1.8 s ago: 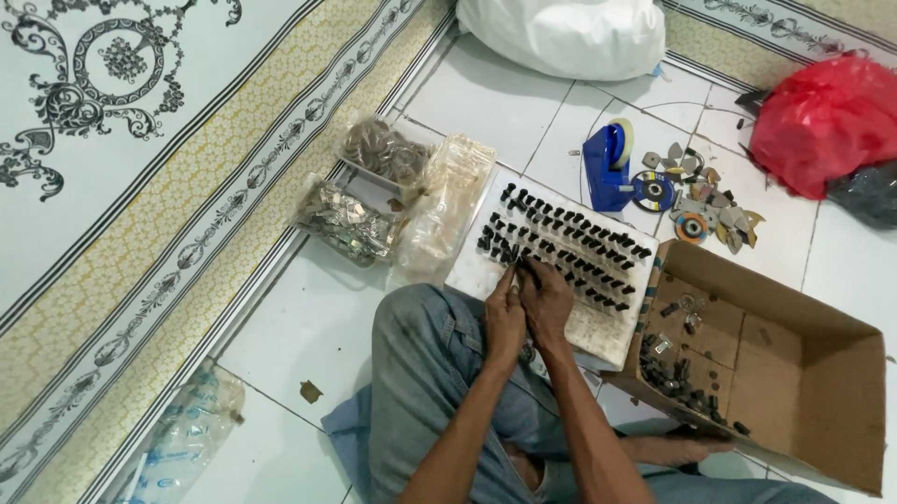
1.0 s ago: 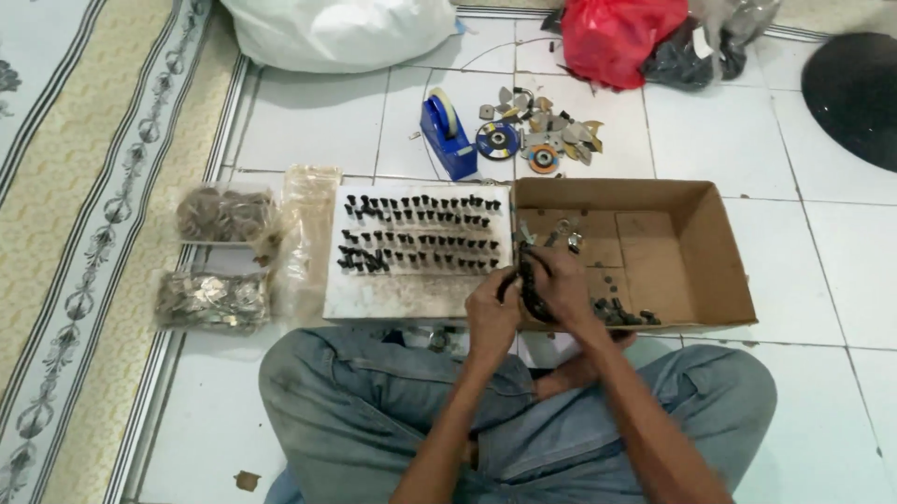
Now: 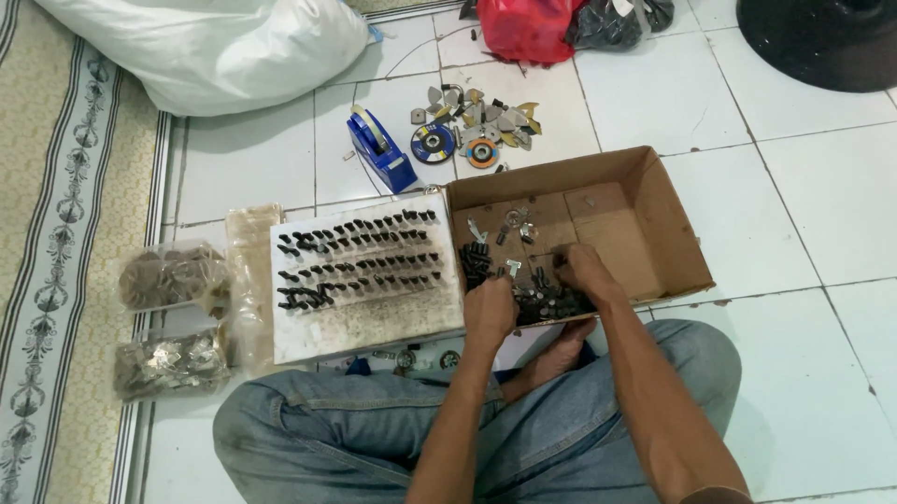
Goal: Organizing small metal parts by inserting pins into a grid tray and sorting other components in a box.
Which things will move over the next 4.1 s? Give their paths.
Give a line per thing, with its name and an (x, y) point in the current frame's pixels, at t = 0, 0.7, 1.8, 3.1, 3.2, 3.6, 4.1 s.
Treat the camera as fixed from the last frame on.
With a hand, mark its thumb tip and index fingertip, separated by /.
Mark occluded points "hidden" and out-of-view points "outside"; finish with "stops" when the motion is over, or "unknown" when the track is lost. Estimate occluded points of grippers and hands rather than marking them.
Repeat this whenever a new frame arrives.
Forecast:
small black pin: hidden (556, 249) (512, 257) (501, 257) (504, 257) (498, 254) (505, 256)
left hand: (503, 298)/(505, 291) (506, 302)/(507, 301) (505, 267)/(506, 253) (502, 262)/(497, 256) stops
right hand: (554, 262)/(559, 264) (552, 245)/(561, 254) (513, 270)/(511, 255) (508, 260)/(507, 253) (506, 265)/(511, 252) (514, 255)/(518, 248) (512, 256)/(512, 249)

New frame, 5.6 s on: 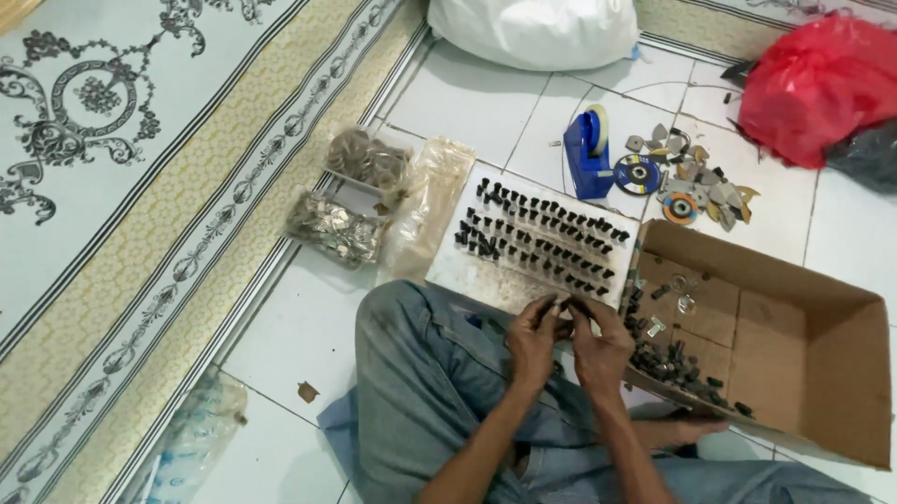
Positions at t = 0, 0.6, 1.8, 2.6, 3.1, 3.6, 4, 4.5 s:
small black pin: (565, 301) (503, 263) hidden hidden hidden hidden hidden hidden
left hand: (558, 308)/(559, 298) (498, 296)/(495, 264) (664, 338)/(681, 311) (655, 332)/(665, 324) (654, 336)/(667, 322) (657, 336)/(671, 322) (652, 341)/(652, 347) (649, 340)/(659, 330)
right hand: (573, 308)/(575, 296) (514, 267)/(510, 255) (678, 351)/(688, 338) (673, 345)/(670, 325) (691, 341)/(685, 328) (694, 333)/(691, 328) (680, 330)/(679, 331) (702, 351)/(707, 349)

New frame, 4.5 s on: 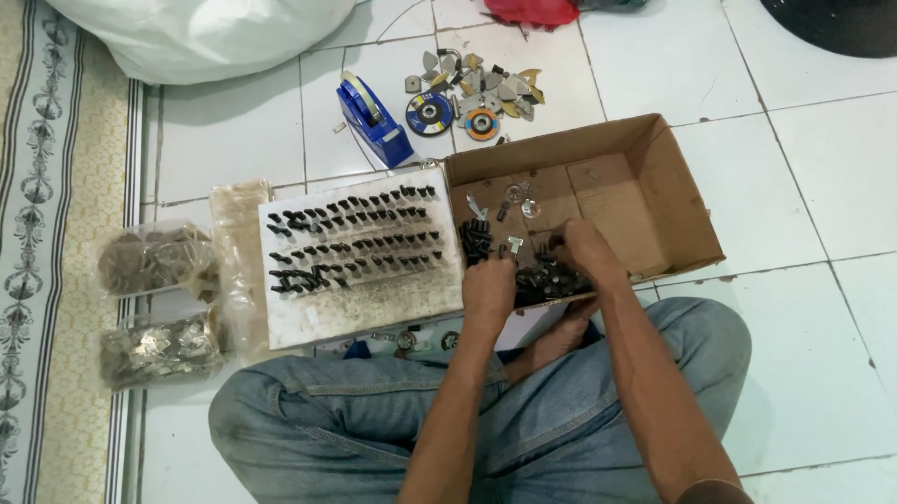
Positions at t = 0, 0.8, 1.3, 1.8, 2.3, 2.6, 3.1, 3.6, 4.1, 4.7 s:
small black pin: (554, 242) (519, 242) (514, 235) (520, 239) (517, 240) (521, 245) (515, 249) (386, 302) (348, 289) (350, 285)
left hand: (498, 276)/(503, 261) (519, 245)/(513, 238) (508, 242)/(501, 228) (511, 242)/(511, 239) (509, 241)/(508, 240) (512, 245)/(512, 246) (509, 250)/(508, 247) (390, 318)/(378, 295) (367, 319)/(344, 293) (370, 320)/(349, 293)
right hand: (552, 252)/(555, 247) (523, 249)/(521, 234) (538, 243)/(537, 233) (532, 241)/(534, 234) (528, 245)/(531, 237) (531, 249)/(527, 250) (529, 261)/(525, 246) (393, 297)/(389, 292) (352, 291)/(342, 287) (354, 293)/(346, 288)

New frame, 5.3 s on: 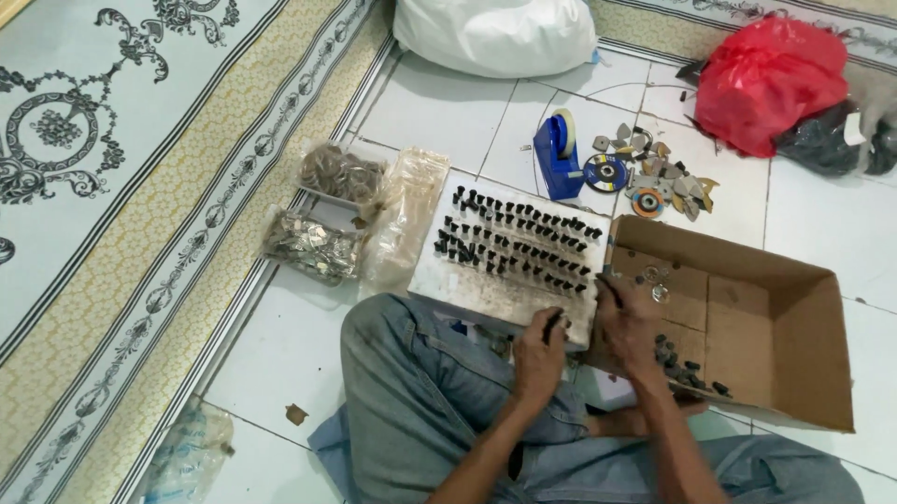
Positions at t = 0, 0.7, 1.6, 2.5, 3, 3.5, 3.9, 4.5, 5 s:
left hand: (557, 323)/(560, 304) (627, 343)/(635, 331) (632, 339)/(626, 346) (628, 347)/(626, 334) (629, 345)/(626, 342) (628, 347)/(625, 346) (630, 346)/(627, 348) (630, 345)/(626, 347) (628, 348)/(628, 327)
right hand: (600, 286)/(601, 276) (689, 335)/(691, 335) (639, 354)/(649, 331) (680, 332)/(680, 323) (658, 348)/(657, 334) (638, 354)/(640, 326) (662, 326)/(663, 315) (702, 320)/(692, 316) (745, 343)/(735, 366)

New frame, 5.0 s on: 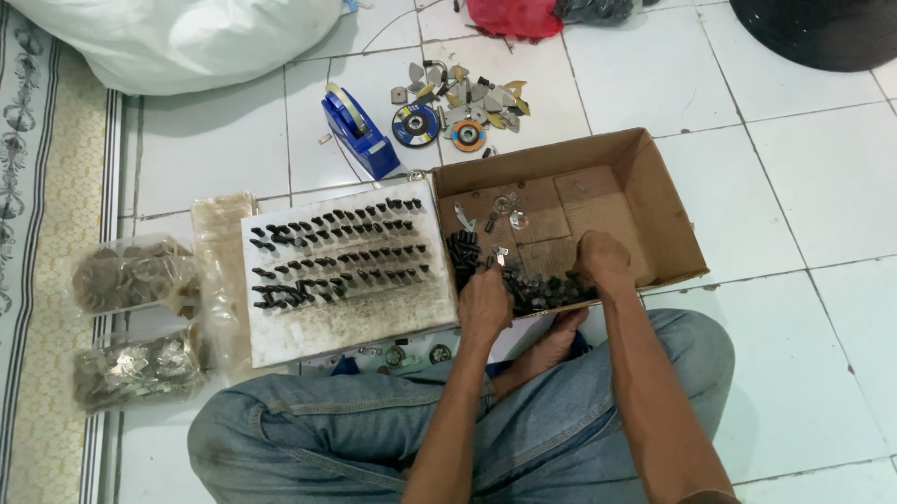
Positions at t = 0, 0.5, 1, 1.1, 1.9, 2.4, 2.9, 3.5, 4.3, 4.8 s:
small black pin: hidden (513, 256) (510, 240) (510, 238) (508, 251) (516, 259) (497, 261) (355, 321) (283, 319) (270, 320)
left hand: (501, 294)/(494, 272) (504, 266)/(508, 260) (485, 241)/(486, 233) (492, 244)/(488, 234) (502, 260)/(498, 251) (510, 268)/(506, 259) (494, 274)/(490, 260) (364, 355)/(342, 324) (300, 353)/(259, 332) (380, 323)/(384, 309)
right hand: (593, 237)/(595, 262) (514, 255)/(521, 240) (521, 245)/(524, 213) (522, 240)/(520, 228) (513, 255)/(511, 250) (523, 259)/(513, 250) (503, 267)/(502, 262) (361, 329)/(354, 314) (291, 323)/(274, 312) (422, 278)/(419, 274)

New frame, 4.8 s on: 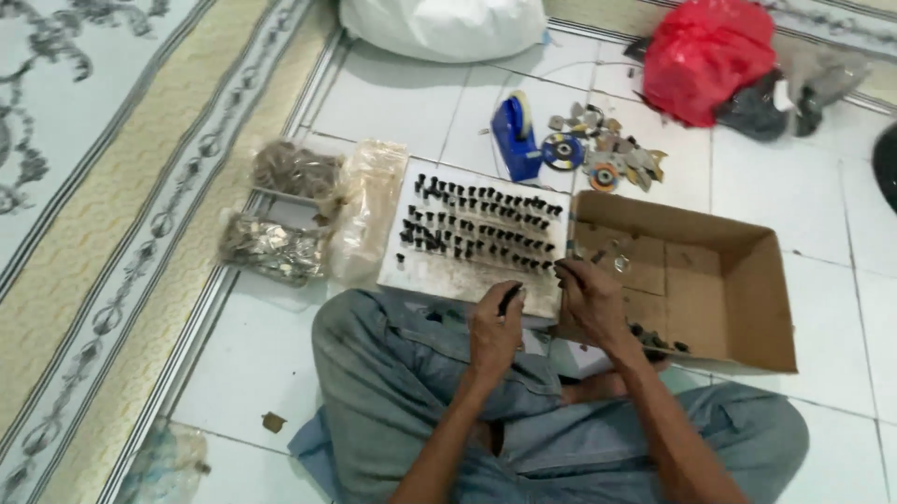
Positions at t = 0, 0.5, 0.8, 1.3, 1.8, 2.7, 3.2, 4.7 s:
small black pin: hidden hidden hidden hidden (609, 294) (621, 284) (627, 276) (550, 280)
left hand: (518, 291)/(520, 282) (588, 295)/(596, 281) (583, 301)/(591, 290) (582, 305)/(586, 304) (587, 307)/(591, 302) (612, 287)/(613, 275) (624, 281)/(625, 271) (548, 284)/(548, 271)
right hand: (558, 272)/(557, 268) (616, 303)/(620, 303) (603, 306)/(603, 303) (624, 307)/(628, 294) (616, 302)/(612, 285) (630, 295)/(628, 280) (645, 283)/(646, 274) (559, 287)/(558, 277)

